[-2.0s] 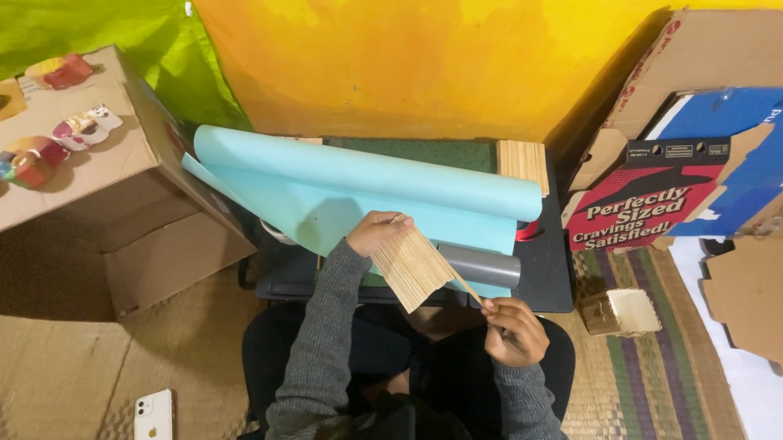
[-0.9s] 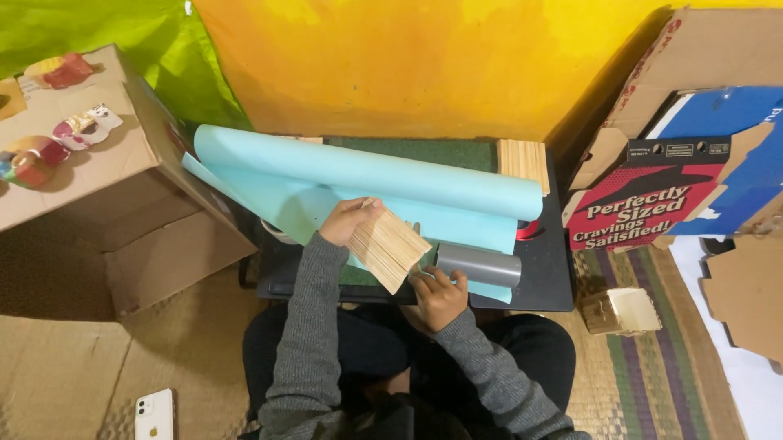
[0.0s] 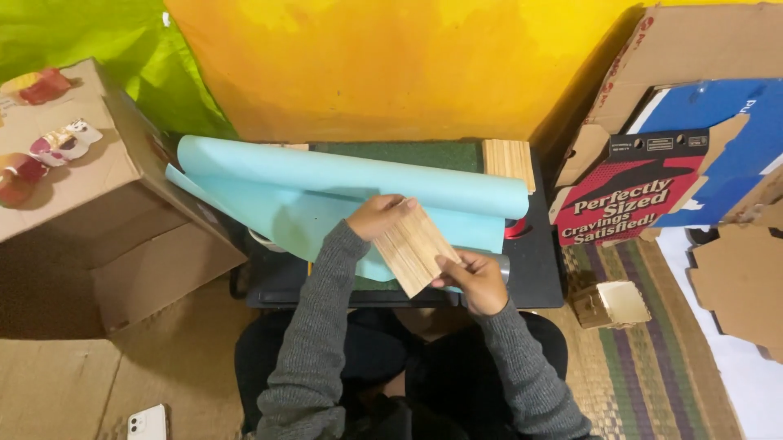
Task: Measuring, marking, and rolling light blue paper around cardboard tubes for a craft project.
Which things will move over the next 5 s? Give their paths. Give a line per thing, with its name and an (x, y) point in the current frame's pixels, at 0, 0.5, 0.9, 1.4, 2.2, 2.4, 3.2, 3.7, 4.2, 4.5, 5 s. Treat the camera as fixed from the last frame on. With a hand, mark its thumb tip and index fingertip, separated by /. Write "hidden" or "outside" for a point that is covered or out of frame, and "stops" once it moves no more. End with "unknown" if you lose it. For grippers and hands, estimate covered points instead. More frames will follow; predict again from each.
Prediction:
panel of wooden craft sticks: (415, 248) (531, 136) (531, 135) (522, 158) (518, 158) stops
wooden craft stick: hidden hidden hidden hidden hidden hidden (404, 255) (403, 245) (417, 264) (426, 268) (435, 273)
wooden craft stick: hidden hidden hidden hidden hidden hidden (398, 244) (398, 237) (435, 260) (547, 255) (529, 271)
left hand: (416, 199)/(412, 206) (504, 150)/(497, 157) (509, 152)/(501, 146) (504, 169)/(491, 161) (493, 169)/(492, 169) (494, 168)/(491, 168) (403, 249)/(389, 250) (404, 248)/(394, 241) (424, 268)/(414, 264) (434, 273)/(424, 267) (441, 277)/(431, 272)
right hand: (441, 260)/(441, 255) (552, 160)/(547, 162) (543, 155)/(545, 160) (532, 177)/(540, 176) (529, 186)/(538, 180) (529, 186)/(538, 179) (528, 207)/(541, 189) (454, 267)/(459, 250) (438, 281)/(441, 274) (543, 269)/(549, 265) (531, 286)/(536, 283)

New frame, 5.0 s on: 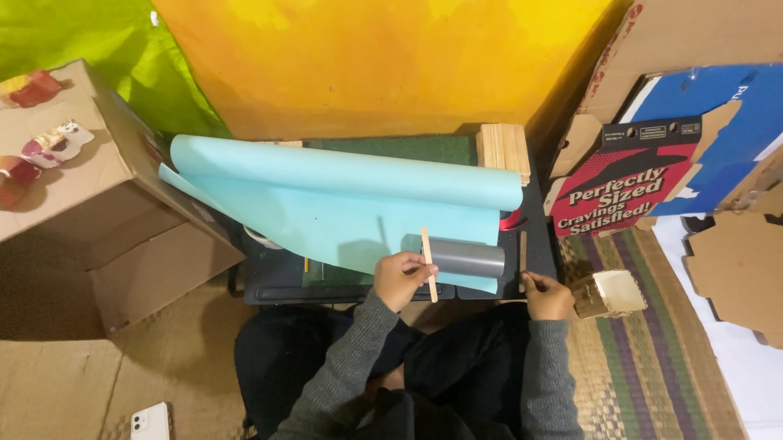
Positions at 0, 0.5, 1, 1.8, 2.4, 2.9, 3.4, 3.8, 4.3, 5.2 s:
wooden craft stick: (429, 264) (441, 270) (446, 269) (483, 282) (455, 285) (453, 289) (454, 291) (453, 288) (454, 288) (460, 285)
gray tube: (464, 257) (464, 257) (464, 257) (464, 257) (464, 257) (459, 252) (561, 201) (565, 219) (557, 220) (552, 216)
left hand: (435, 268)/(426, 263) (446, 275)/(436, 269) (459, 277)/(446, 275) (453, 286)/(458, 246) (456, 285)/(450, 286) (450, 285)/(447, 291) (450, 286)/(447, 291) (450, 285)/(447, 291) (450, 284)/(447, 291) (456, 283)/(453, 286)
right hand: (525, 275)/(531, 272) (522, 276)/(528, 274) (465, 300)/(468, 286) (509, 291)/(509, 283) (485, 289)/(490, 284) (489, 262)/(497, 261) (579, 207)/(589, 209) (577, 223)/(577, 223) (565, 222)/(569, 223) (532, 253)/(541, 241)

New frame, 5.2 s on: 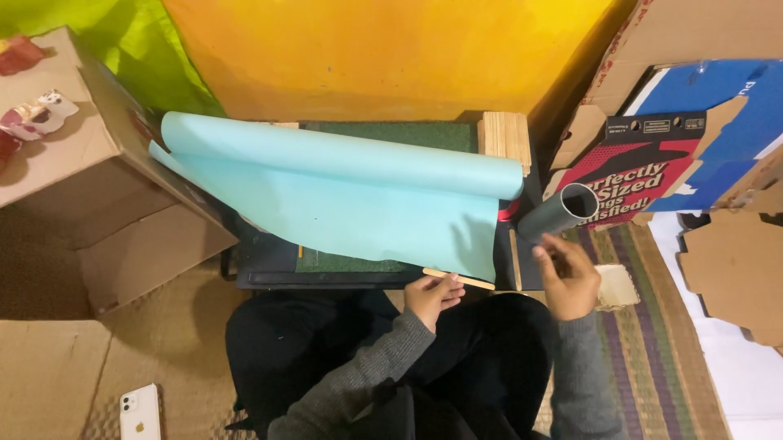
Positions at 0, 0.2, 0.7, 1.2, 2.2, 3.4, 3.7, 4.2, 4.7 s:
left hand: (456, 276)/(453, 279) (457, 272)/(455, 277) (449, 277)/(443, 279) (438, 271)/(437, 276) stops
right hand: (535, 249)/(545, 237) (491, 277)/(494, 268) (487, 271)/(492, 266) (483, 279)/(486, 274) (483, 278)/(476, 277) stops

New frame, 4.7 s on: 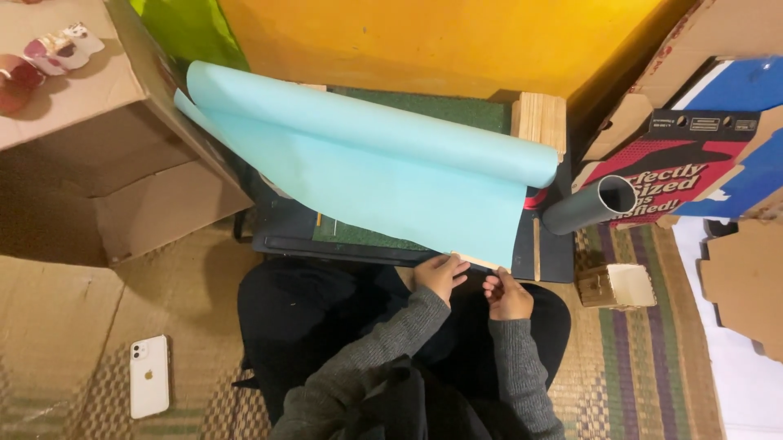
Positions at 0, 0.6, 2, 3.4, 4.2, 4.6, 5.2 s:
wooden craft stick: (481, 262) (480, 264) (477, 257) (482, 260) (467, 254) stops
yellow pencil: (318, 220) (318, 220) (308, 213) (522, 240) (473, 206) (475, 196) (470, 202)
left hand: (457, 258)/(454, 259) (461, 262)/(455, 261) (438, 242)/(438, 245) (455, 256)/(449, 253) stops
right hand: (503, 268)/(497, 271) (366, 254)/(370, 255) (320, 228)/(305, 214) (534, 239)/(569, 228) (479, 198)/(473, 201) (450, 221)/(457, 209) (445, 232)/(452, 225)

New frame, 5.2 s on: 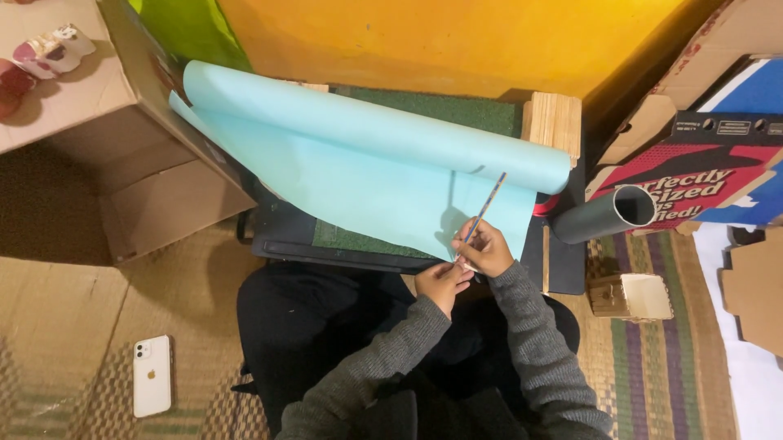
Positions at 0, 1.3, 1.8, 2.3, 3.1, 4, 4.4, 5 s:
wooden craft stick: (472, 266) (472, 266) (472, 266) (472, 267) (473, 266) (492, 272) (484, 270) (474, 267)
yellow pencil: (481, 214) (481, 214) (480, 214) (480, 215) (481, 213) (586, 250) (497, 316) (512, 314)
right hand: (454, 243)/(462, 236) (454, 243)/(462, 235) (453, 243)/(462, 236) (453, 243)/(461, 236) (454, 242)/(462, 235) (530, 255)/(543, 256) (485, 275)/(478, 271) (493, 271)/(485, 269)

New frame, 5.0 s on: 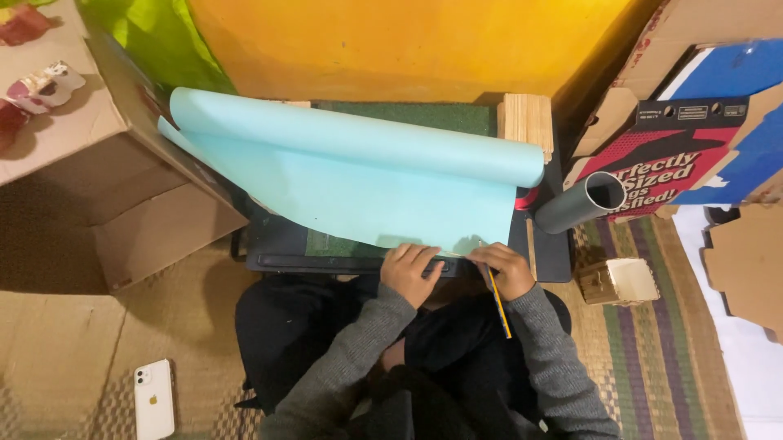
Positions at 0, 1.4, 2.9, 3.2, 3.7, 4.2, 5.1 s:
wooden craft stick: (458, 255) hidden hidden hidden hidden (475, 238) (477, 239)
yellow pencil: (498, 297) (511, 224) (493, 204) (493, 204) (492, 206) (549, 220) (532, 235)
left hand: (443, 258)/(439, 246) (438, 230)/(437, 239) (438, 231)/(437, 232) (438, 231)/(438, 231) (437, 232)/(438, 232) (436, 235)/(437, 237) (440, 247)/(438, 251)
right hand: (477, 258)/(469, 256) (491, 202)/(471, 208) (451, 221)/(463, 211) (452, 221)/(464, 211) (452, 220)/(463, 211) (516, 251)/(520, 225) (521, 265)/(537, 256)

